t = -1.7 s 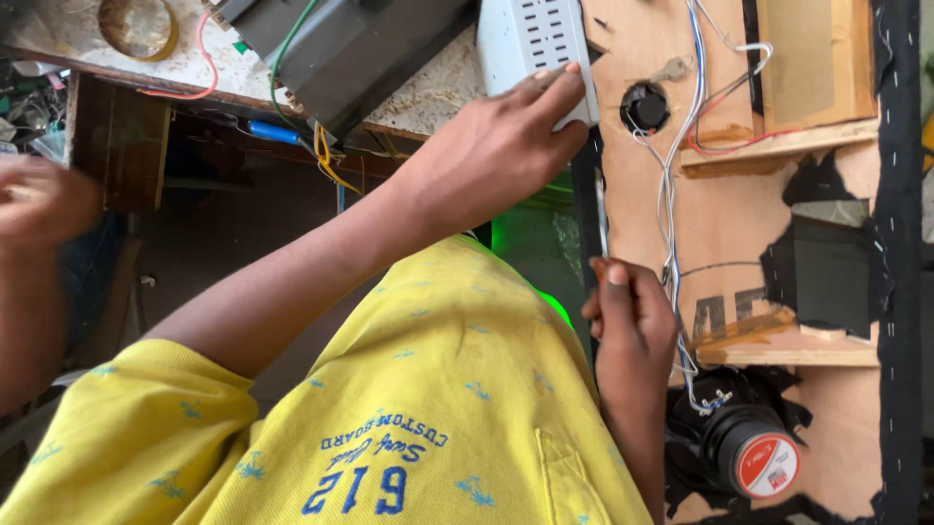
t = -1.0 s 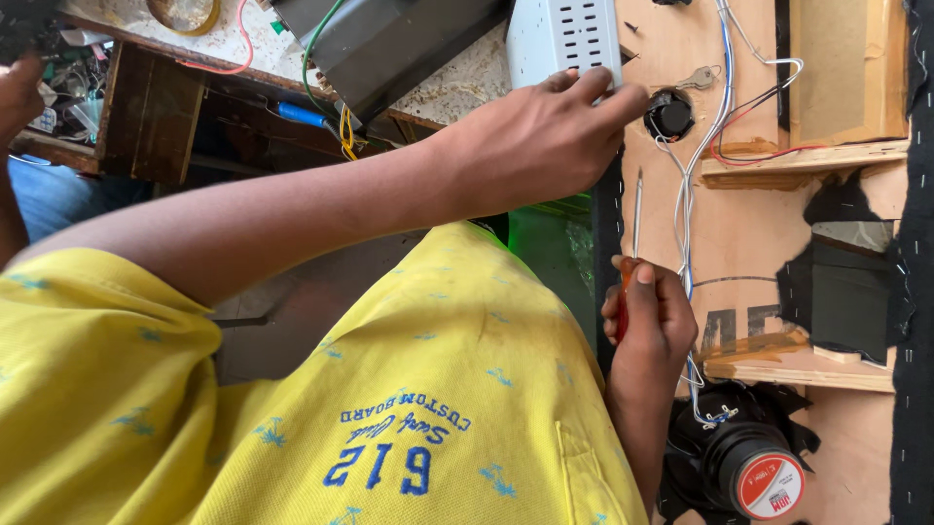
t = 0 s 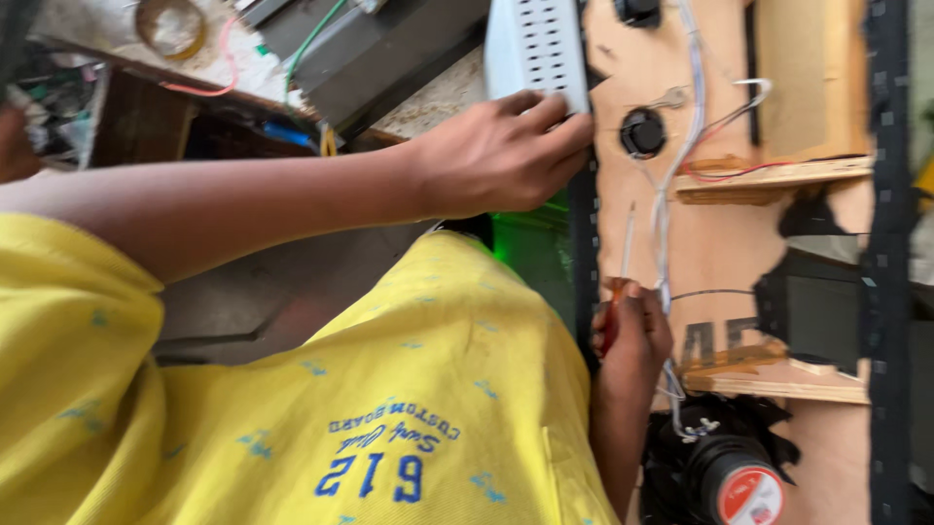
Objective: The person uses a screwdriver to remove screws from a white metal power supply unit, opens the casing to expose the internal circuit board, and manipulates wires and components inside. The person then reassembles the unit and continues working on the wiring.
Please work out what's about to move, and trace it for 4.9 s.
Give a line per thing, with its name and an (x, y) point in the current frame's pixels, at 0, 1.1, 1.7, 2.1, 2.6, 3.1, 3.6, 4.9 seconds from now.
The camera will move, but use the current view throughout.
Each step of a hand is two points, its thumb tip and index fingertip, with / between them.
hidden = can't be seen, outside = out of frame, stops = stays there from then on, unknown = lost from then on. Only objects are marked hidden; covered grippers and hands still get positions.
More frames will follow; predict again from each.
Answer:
red-handled screwdriver: (620, 286) (566, 189) (582, 249) (550, 175) (585, 215) (577, 217) (581, 211) (578, 206)
white metal power supply unit: (540, 58) (470, 78) (498, 141) (521, 91) (535, 16) (539, 16) (533, 29) (525, 39)
white vented metal cover: (505, 51) (437, 63) (496, 131) (491, 94) outside outside (496, 6) (482, 21)
left hand: (545, 165)/(561, 142) (494, 215)/(474, 109) (428, 155)/(427, 129) (485, 160)/(483, 141) (576, 135)/(584, 82) (584, 134)/(579, 86) (575, 132)/(569, 90) (565, 139)/(569, 92)
right hand: (634, 285)/(610, 285) (556, 193)/(555, 185) (601, 199)/(593, 206) (509, 164)/(561, 151) (581, 232)/(602, 208) (581, 231)/(567, 225) (595, 228)/(570, 203) (581, 224)/(594, 229)

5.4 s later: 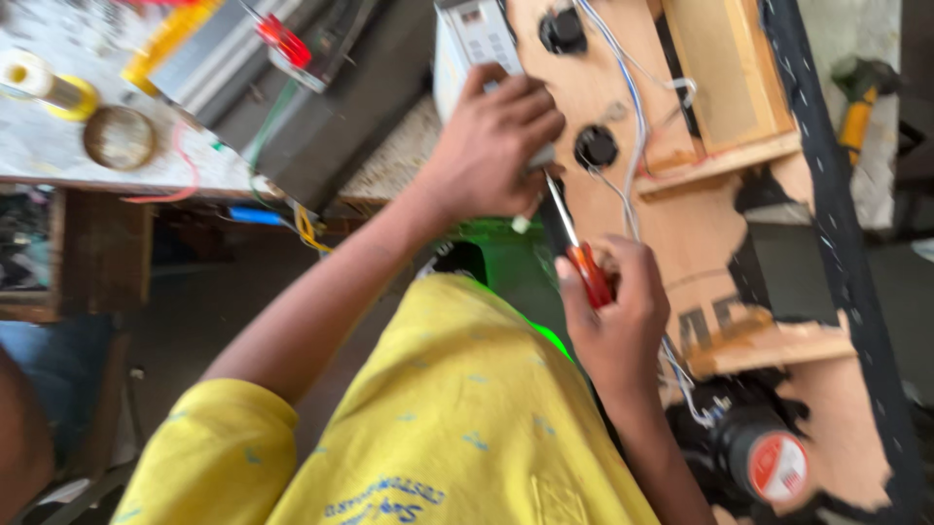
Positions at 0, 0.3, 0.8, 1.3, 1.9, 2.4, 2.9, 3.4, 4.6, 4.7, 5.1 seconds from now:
red-handled screwdriver: (576, 251) (576, 243) (583, 276) (608, 263) (642, 235) (659, 219) (637, 208) hidden (662, 216) (644, 192) (629, 197)
white metal power supply unit: (485, 80) (483, 76) (483, 90) (492, 95) (488, 105) (492, 93) (489, 88) (496, 97) (497, 108) (494, 103) (502, 97)
white vented metal cover: (450, 76) (448, 75) (457, 103) (465, 106) (459, 116) (468, 107) (463, 102) (472, 114) (470, 119) (468, 119) (474, 109)
left hand: (557, 173)/(554, 129) (535, 183)/(559, 161) (530, 199)/(575, 177) (543, 204)/(586, 183) (545, 222)/(591, 191) (556, 196)/(594, 161) (570, 166)/(563, 157) (580, 197)/(573, 189) (581, 193)/(582, 181) (587, 200)/(582, 183) (571, 214)/(573, 204)
right hand: (592, 247)/(600, 242) (590, 249)/(585, 256) (587, 265)/(583, 268) (589, 271)/(625, 256) (645, 243)/(651, 229) (658, 233)/(655, 232) (637, 214)/(637, 211) unknown

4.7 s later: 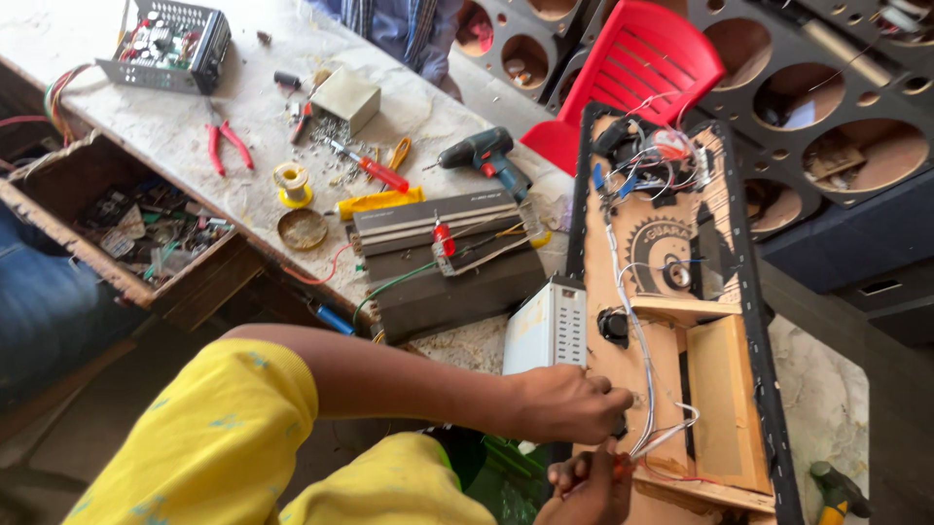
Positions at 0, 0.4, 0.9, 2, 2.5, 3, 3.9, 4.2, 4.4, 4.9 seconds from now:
red-handled screwdriver: (628, 461) (615, 454) (630, 473) (643, 391) (617, 485) outside outside (640, 479) (622, 449) (514, 439)
white metal power supply unit: (549, 335) (554, 335) (544, 338) (570, 350) (525, 354) (525, 354) (549, 366) (562, 380) (556, 358) (497, 317)
white vented metal cover: (528, 335) (534, 332) (525, 340) (450, 373) (631, 372) (688, 521) outside stops
left hand: (587, 427)/(587, 413) (572, 432)/(575, 426) (482, 299)/(492, 291) (426, 367)/(415, 326) (600, 378)/(584, 332) (624, 518)/(623, 458) (542, 454)/(568, 434) (545, 457)/(570, 435) (530, 424)/(548, 396) (466, 349)/(459, 327)
right hand: (609, 450)/(605, 454) (596, 439)/(595, 448) (601, 450)/(605, 462) (620, 387)/(638, 378) (642, 456)/(644, 438) outside outside (634, 461)/(623, 456) (599, 435)/(602, 434) (509, 443)/(531, 420)

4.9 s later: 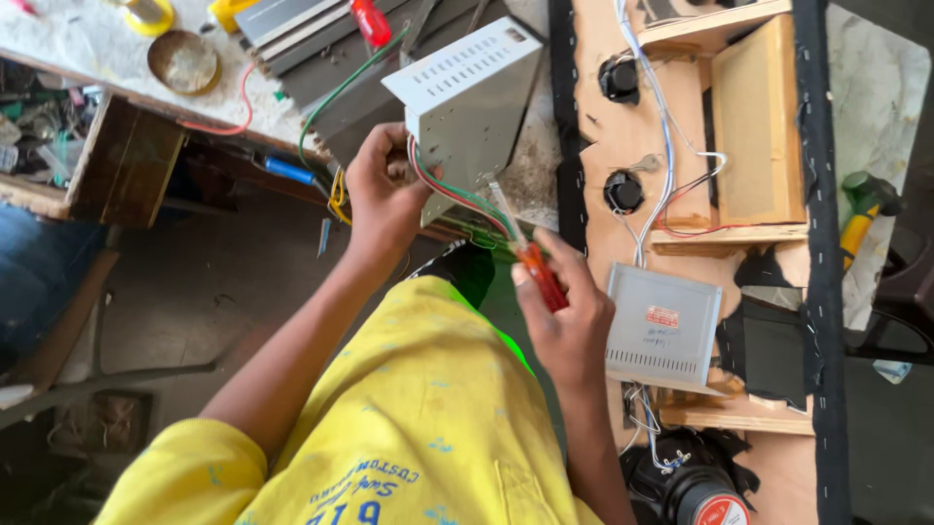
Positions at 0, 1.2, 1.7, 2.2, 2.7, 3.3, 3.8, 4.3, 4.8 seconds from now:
red-handled screwdriver: (527, 254) (489, 235) (512, 225) (535, 187) (521, 191) (488, 204) (484, 202) (482, 213) (484, 213)
white metal power supply unit: (467, 109) (502, 120) (527, 112) hidden hidden (496, 131) (483, 128) (484, 119) (490, 106)
left hand: (441, 162)/(423, 137) (466, 166)/(439, 150) (482, 140)/(470, 120) unknown
right hand: (522, 261)/(542, 227) (481, 247)/(495, 225) (504, 224)/(520, 203) (526, 203)/(544, 185) (512, 209)/(527, 194) (486, 216)/(494, 207) (490, 212)/(498, 217) (481, 216)/(488, 222) (485, 223)/(494, 228)

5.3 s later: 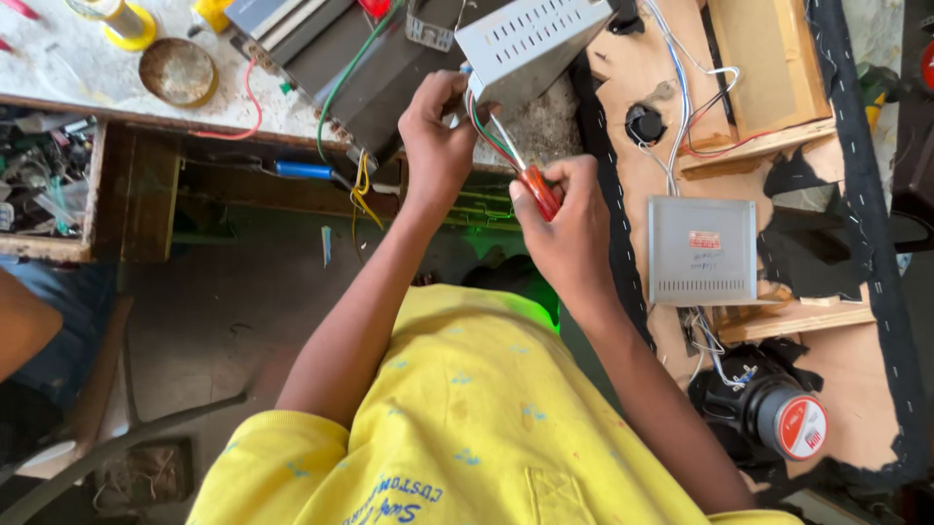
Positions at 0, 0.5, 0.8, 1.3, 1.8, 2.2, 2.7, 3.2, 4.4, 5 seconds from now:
red-handled screwdriver: (527, 172) (521, 175) (513, 171) (518, 169) (515, 168) (513, 164) (517, 164) (512, 169) (697, 130) (697, 130)
white metal power supply unit: (530, 51) (528, 50) (525, 40) (524, 45) (521, 40) (520, 31) (513, 33) (512, 32) (533, 48) (529, 29)
left hand: (495, 101)/(467, 82) (491, 99)/(465, 81) (489, 100)/(463, 82) (487, 101)/(462, 82) (484, 102)/(459, 84) (482, 95)/(453, 81) (479, 96)/(452, 81) (480, 97)/(450, 81) (474, 127)/(470, 105) (476, 130)/(476, 109)
right hand: (528, 174)/(545, 177) (528, 171)/(541, 175) (523, 169)/(539, 167) (517, 168)/(550, 145) (528, 165)/(539, 151) (530, 167)/(537, 148) (521, 170)/(551, 136) (524, 165)/(538, 161) (518, 130)/(508, 136) (509, 121)/(503, 120)

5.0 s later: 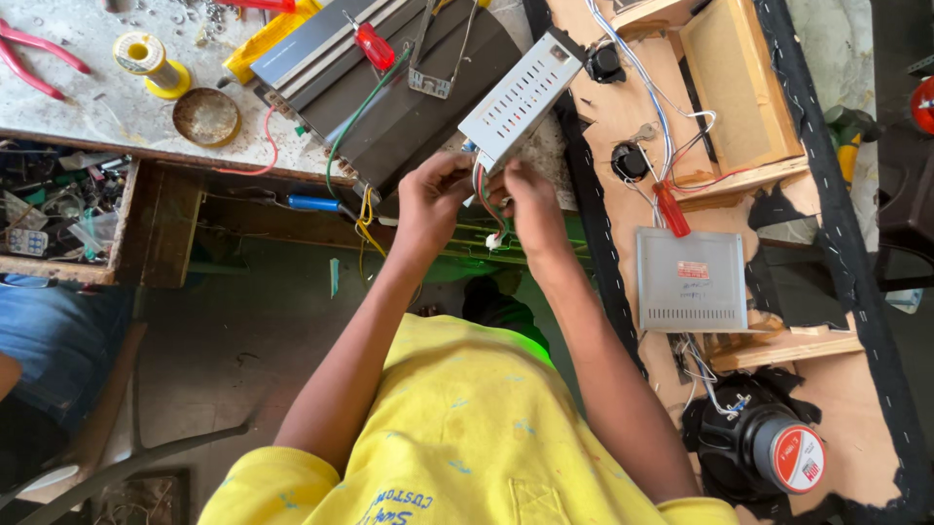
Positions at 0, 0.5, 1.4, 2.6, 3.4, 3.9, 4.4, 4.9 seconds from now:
red-handled screwdriver: (664, 197) (664, 197) (664, 197) (664, 197) (664, 197) (664, 197) (664, 197) (699, 166)
left hand: (474, 183)/(474, 165) (474, 184)/(477, 165) (471, 188)/(473, 170) (466, 184)/(469, 161) (469, 187)/(476, 166) (467, 186)/(472, 167) (435, 207)/(445, 194) (486, 208)/(489, 191)
right hand: (504, 176)/(499, 174) (497, 181)/(505, 172) (503, 184)/(504, 180) (494, 168)/(499, 170) (500, 181)/(505, 176) (512, 188)/(506, 179) (548, 224)/(533, 220) (639, 204)/(636, 199)

